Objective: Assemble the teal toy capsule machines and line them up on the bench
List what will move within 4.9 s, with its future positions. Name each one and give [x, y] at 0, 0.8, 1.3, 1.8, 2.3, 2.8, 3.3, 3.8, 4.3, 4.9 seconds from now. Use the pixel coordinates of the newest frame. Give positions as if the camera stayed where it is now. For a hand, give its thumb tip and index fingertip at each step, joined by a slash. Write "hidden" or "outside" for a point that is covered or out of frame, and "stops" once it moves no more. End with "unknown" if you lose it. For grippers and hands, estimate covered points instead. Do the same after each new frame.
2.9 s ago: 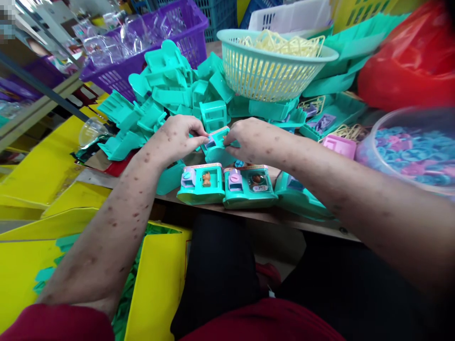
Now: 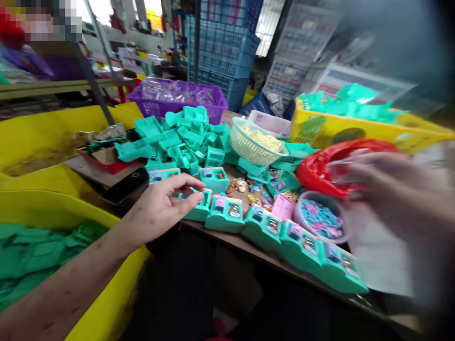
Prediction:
teal toy capsule machine with pink lid: [164, 177] [167, 184] [170, 186] [167, 187] [164, 186] [164, 189] stops
clear plastic window cover: [343, 172] [167, 167] [169, 177] [167, 176] hidden hidden hidden hidden hidden [169, 179]
left hand: [207, 195]/[206, 188] [166, 170]/[168, 156] [176, 178]/[180, 173] [169, 179]/[172, 172] [169, 177]/[169, 169] [172, 179]/[174, 175] [171, 179]/[174, 177] [173, 185]/[172, 179] [176, 181]/[174, 169] [174, 186]/[175, 174]
right hand: [312, 167]/[312, 174] [217, 189]/[224, 176] [203, 194]/[200, 193] [201, 200]/[198, 198] [197, 196]/[195, 192] [192, 188]/[189, 187] [170, 179]/[178, 181] [168, 182]/[182, 180] [206, 165]/[202, 167] [209, 169]/[202, 161]

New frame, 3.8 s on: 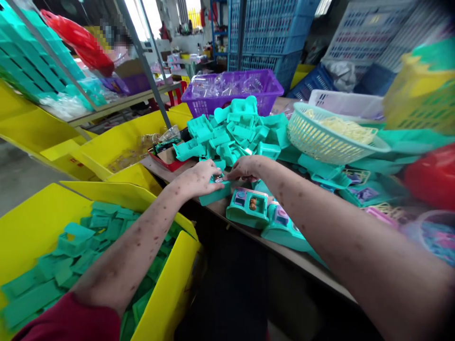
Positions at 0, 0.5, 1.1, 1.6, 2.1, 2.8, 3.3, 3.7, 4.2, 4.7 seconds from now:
teal toy capsule machine with pink lid: [215, 189] [215, 188] [217, 187] [210, 178] stops
clear plastic window cover: hidden hidden hidden [276, 181] [264, 195] [256, 202] stops
left hand: [225, 185]/[222, 179] [228, 181]/[225, 168] [224, 185]/[225, 173] [275, 208]/[274, 174] [262, 208]/[271, 186] [262, 211]/[269, 201] [263, 210]/[268, 202] [263, 209]/[264, 204] [262, 208]/[265, 194] [264, 209]/[266, 194]
right hand: [219, 181]/[232, 179] [266, 165]/[259, 168] [273, 171]/[262, 161] [281, 197]/[273, 164] [267, 209]/[276, 167] [268, 206]/[263, 198] [262, 209]/[265, 199] [263, 210]/[266, 201] [264, 209]/[266, 200] [276, 203]/[267, 199]

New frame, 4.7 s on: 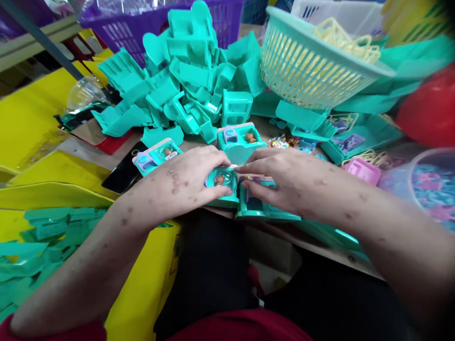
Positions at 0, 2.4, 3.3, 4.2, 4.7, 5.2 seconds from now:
teal toy capsule machine with pink lid: [242, 143] hidden [243, 147] [243, 149] [248, 150] [242, 147]

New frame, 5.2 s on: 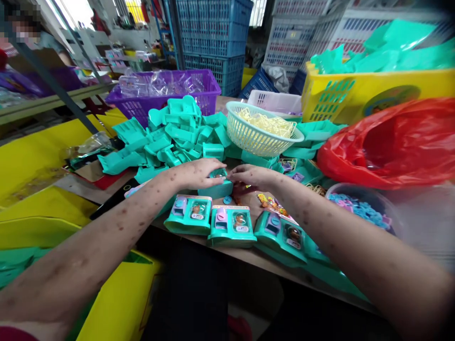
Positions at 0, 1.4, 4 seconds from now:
teal toy capsule machine with pink lid: [217, 184] outside outside
clear plastic window cover: [220, 174] outside hidden
left hand: [224, 181]/[228, 171] outside/[182, 282] outside/[299, 321]
right hand: [223, 180]/[229, 180] outside/[220, 295] outside

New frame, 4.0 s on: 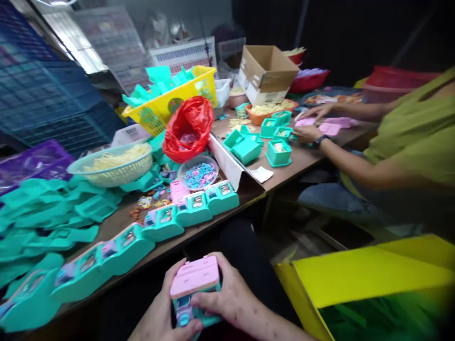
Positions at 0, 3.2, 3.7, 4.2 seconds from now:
teal toy capsule machine with pink lid: [197, 294] hidden [185, 316] [179, 307]
clear plastic window cover: hidden hidden [189, 300] [181, 294]

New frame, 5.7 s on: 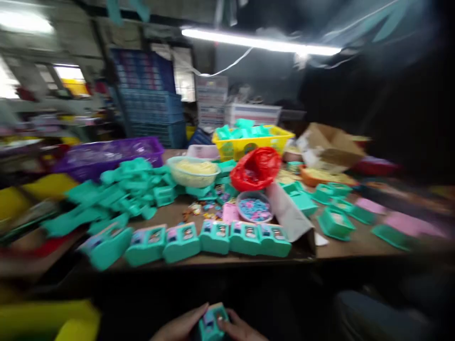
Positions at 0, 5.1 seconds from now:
teal toy capsule machine with pink lid: [214, 323] [296, 190]
left hand: [216, 304]/[219, 319] [168, 237]/[168, 232]
right hand: [274, 283]/[267, 278] [290, 215]/[287, 212]

